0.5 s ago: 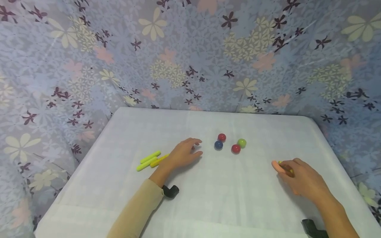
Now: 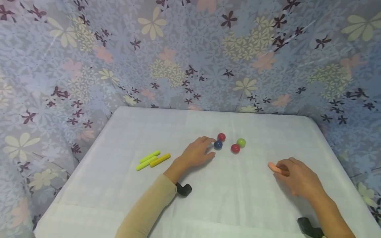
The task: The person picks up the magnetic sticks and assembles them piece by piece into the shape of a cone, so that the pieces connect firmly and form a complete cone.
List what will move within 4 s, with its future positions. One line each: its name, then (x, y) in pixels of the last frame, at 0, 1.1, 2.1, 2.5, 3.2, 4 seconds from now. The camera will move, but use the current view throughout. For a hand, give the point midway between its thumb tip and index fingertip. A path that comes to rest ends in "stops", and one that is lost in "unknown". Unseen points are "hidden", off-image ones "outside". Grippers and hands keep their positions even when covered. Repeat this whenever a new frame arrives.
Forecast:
blue magnetic ball: (218, 145) (215, 149) (213, 152) (215, 152) (220, 155) (224, 162)
peach curved magnetic stick: (276, 169) (271, 167) (261, 168) (258, 167) (248, 169) (238, 170)
left hand: (219, 146) (222, 148) (218, 152) (219, 153) (224, 157) (229, 163)
right hand: (277, 170) (273, 167) (265, 169) (262, 169) (252, 170) (242, 172)

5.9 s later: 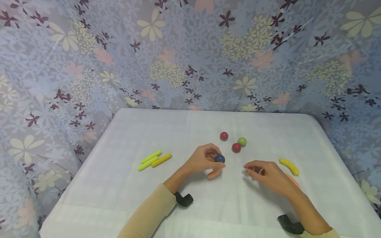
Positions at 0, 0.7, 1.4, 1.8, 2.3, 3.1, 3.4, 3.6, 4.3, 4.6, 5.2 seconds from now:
peach curved magnetic stick: (215, 173) (208, 171) (206, 172) (205, 172) (207, 173) (208, 173) (209, 173) (210, 173) (210, 175) stops
yellow curved magnetic stick: (291, 165) (291, 165) (291, 165) (291, 165) (288, 164) (278, 161) (271, 162) (266, 162) (250, 161) (244, 162) (236, 162)
right hand: (249, 169) (258, 167) (279, 158) (289, 157) (289, 161) (280, 160) (273, 160) (268, 160) (252, 161) (245, 161) (237, 161)

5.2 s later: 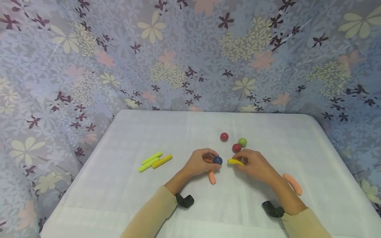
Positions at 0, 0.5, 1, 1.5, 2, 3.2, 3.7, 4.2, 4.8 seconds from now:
blue magnetic ball: (218, 161) (218, 162) (216, 163) (212, 162) (208, 162) (207, 158) stops
yellow curved magnetic stick: (236, 162) (230, 162) (228, 161) (226, 160) (219, 160) (216, 156) stops
red magnetic ball: (237, 148) (237, 148) (237, 148) (237, 148) (237, 148) (236, 146) (235, 153) (233, 156) (229, 159)
left hand: (224, 161) (224, 163) (222, 163) (222, 165) (217, 161) (217, 156) stops
right hand: (238, 162) (232, 162) (235, 159) (240, 156) (240, 157) (241, 146) (240, 153) (236, 157) (233, 160)

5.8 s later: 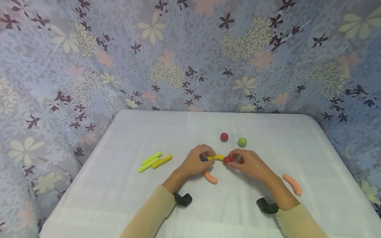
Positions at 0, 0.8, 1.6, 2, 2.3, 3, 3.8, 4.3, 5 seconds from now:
green magnetic ball: (242, 142) (242, 142) (242, 142) (242, 143) (241, 147) (238, 154) (234, 163) (229, 171) (226, 175)
left hand: (219, 158) (216, 177) stops
right hand: (232, 161) (232, 161) (248, 145) (247, 144) (247, 146) (242, 152) (238, 163) (233, 170) (229, 174)

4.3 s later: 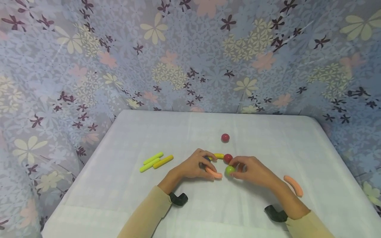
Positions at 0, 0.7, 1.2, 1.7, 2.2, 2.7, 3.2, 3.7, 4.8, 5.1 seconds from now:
green magnetic ball: (230, 171) (227, 175) stops
peach curved magnetic stick: (295, 185) (295, 185) (295, 185) (295, 185) (295, 185) (295, 185) (279, 180) (266, 174) (249, 170) (247, 170)
right hand: (234, 170) (230, 174) (247, 166) (276, 163) (287, 168) (288, 177) (275, 172) (262, 167) (247, 165) (244, 164)

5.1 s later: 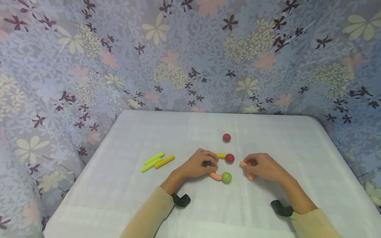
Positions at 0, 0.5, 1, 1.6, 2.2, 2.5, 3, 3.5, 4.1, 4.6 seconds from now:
green magnetic ball: (226, 178) (226, 178) (226, 178) (226, 178) (226, 179) (225, 179) (219, 182) stops
peach curved magnetic stick: (248, 170) (242, 168) (239, 168) (236, 169) (235, 169) (235, 170) (231, 175) stops
left hand: (221, 169) (221, 168) (221, 169) (221, 169) (221, 159) (219, 159) (219, 160) (199, 150) (182, 157) (182, 157)
right hand: (245, 164) (241, 163) (240, 163) (238, 164) (237, 163) (237, 164) (235, 160) (231, 162) stops

